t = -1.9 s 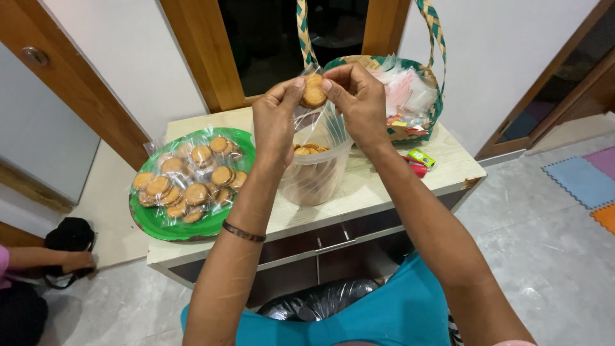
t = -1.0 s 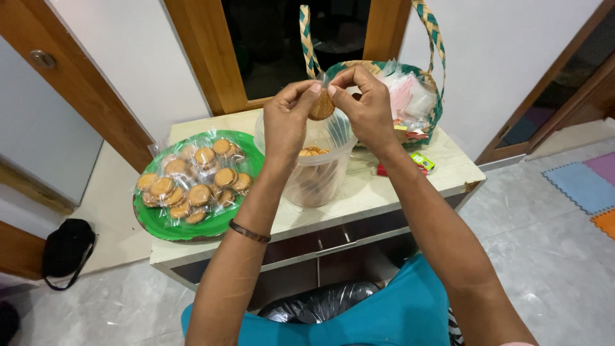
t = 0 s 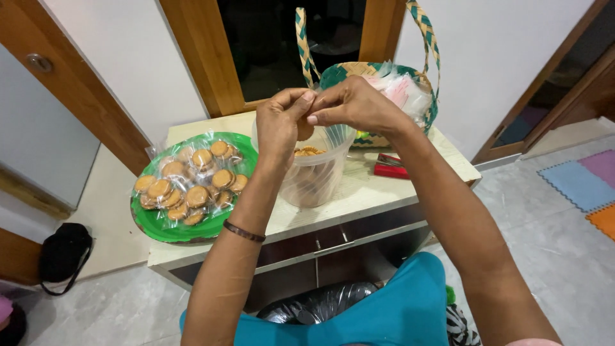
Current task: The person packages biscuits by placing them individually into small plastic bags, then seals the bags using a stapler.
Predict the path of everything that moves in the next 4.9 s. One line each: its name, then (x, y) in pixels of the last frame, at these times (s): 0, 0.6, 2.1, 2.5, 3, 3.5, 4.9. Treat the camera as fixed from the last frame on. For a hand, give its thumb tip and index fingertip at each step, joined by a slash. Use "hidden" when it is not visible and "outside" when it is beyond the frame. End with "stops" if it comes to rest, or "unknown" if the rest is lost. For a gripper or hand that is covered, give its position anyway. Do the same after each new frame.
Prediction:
biscuit in a small clear bag: (305, 125) (312, 187) (286, 229) (282, 162) (290, 124) hidden hidden
red stapler: (392, 168) (392, 168) (392, 168) (386, 166) (394, 159) (328, 107) (309, 113)
left hand: (309, 91)/(312, 89) (315, 161)/(314, 164) (287, 201)/(287, 204) (299, 132)/(297, 135) (309, 98)/(309, 101) (292, 88)/(288, 94) (286, 105)/(271, 113)
right hand: (308, 122)/(301, 115) (322, 195)/(313, 187) (356, 189)/(356, 185) (374, 176)/(384, 154) (378, 160)/(382, 146) (311, 131)/(317, 93) (297, 135)/(295, 104)

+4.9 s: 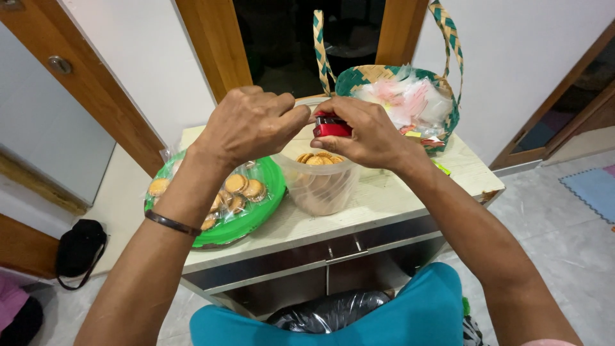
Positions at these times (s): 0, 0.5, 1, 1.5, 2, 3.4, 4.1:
red stapler: (332, 126) (333, 125) (334, 122) (338, 121) (339, 121) (358, 139) (354, 142)
left hand: (304, 113)/(288, 120) (305, 111)/(291, 120) (305, 110)/(292, 116) (305, 111)/(294, 116) (310, 112)/(296, 117) (327, 116)/(315, 121) (333, 121)/(316, 127)
right hand: (314, 143)/(312, 112) (316, 142)/(315, 110) (317, 142)/(315, 107) (319, 140)/(315, 106) (321, 142)/(319, 109) (343, 160)/(338, 124) (336, 157)/(334, 137)

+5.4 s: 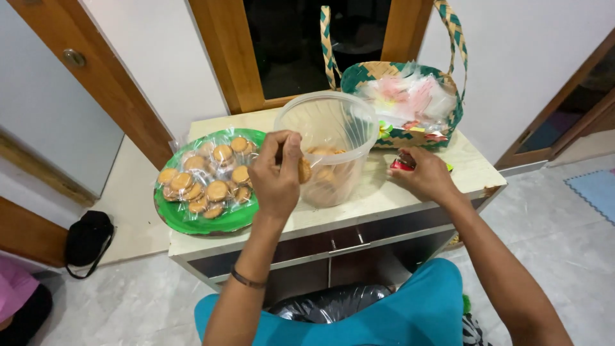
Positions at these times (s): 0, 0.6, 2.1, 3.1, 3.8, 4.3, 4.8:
biscuit in a small clear bag: (303, 170) (320, 222) (302, 258) hidden hidden (220, 160) (220, 160)
left hand: (293, 135)/(299, 139) (305, 205)/(308, 204) (298, 239)/(303, 239) (210, 143)/(220, 138) (230, 138)/(226, 127) (308, 148)/(305, 145) (317, 135)/(303, 157)
right hand: (388, 175)/(400, 154) (373, 184)/(373, 168) (343, 237)/(333, 232) (371, 298)/(368, 302) (369, 300)/(365, 298) (419, 195)/(416, 204) (393, 115)/(393, 111)

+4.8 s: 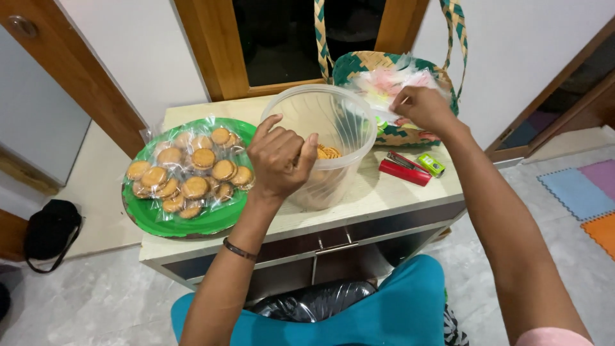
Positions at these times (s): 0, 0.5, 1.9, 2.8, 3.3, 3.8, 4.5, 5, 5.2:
empty clear plastic bag: hidden hidden hidden hidden hidden hidden (387, 56) (333, 80) (326, 83)
empty clear plastic bag: hidden hidden hidden hidden hidden hidden (391, 62) (346, 85) (348, 91)
left hand: (316, 136)/(299, 160) (313, 137)/(297, 160) (309, 135)/(297, 158) (310, 136)/(297, 158) (310, 135)/(299, 157) (311, 137)/(299, 157) (312, 135)/(303, 158) (305, 80)/(319, 86) (310, 92)/(319, 90)
right hand: (393, 112)/(392, 108) (381, 132)/(381, 130) (378, 129)/(371, 124) (379, 127)/(375, 125) (388, 124)/(373, 113) (384, 116)/(385, 115) (407, 73)/(411, 81) (361, 96)/(362, 98) (359, 98)/(360, 99)

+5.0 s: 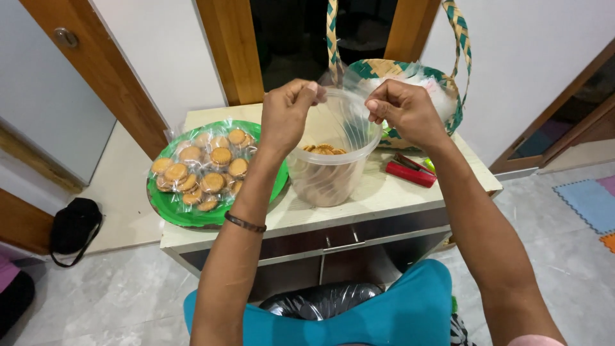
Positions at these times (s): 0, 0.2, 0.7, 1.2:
empty clear plastic bag: (341, 86) (335, 90) (318, 79) (321, 82)
empty clear plastic bag: (354, 91) (355, 98) (384, 96) (393, 97)
left hand: (315, 87)/(328, 92) (319, 97)/(328, 96) (310, 95)/(315, 95) (312, 99)/(312, 109)
right hand: (367, 102)/(368, 104) (366, 103)/(367, 105) (401, 85)/(400, 81) (408, 101)/(404, 99)

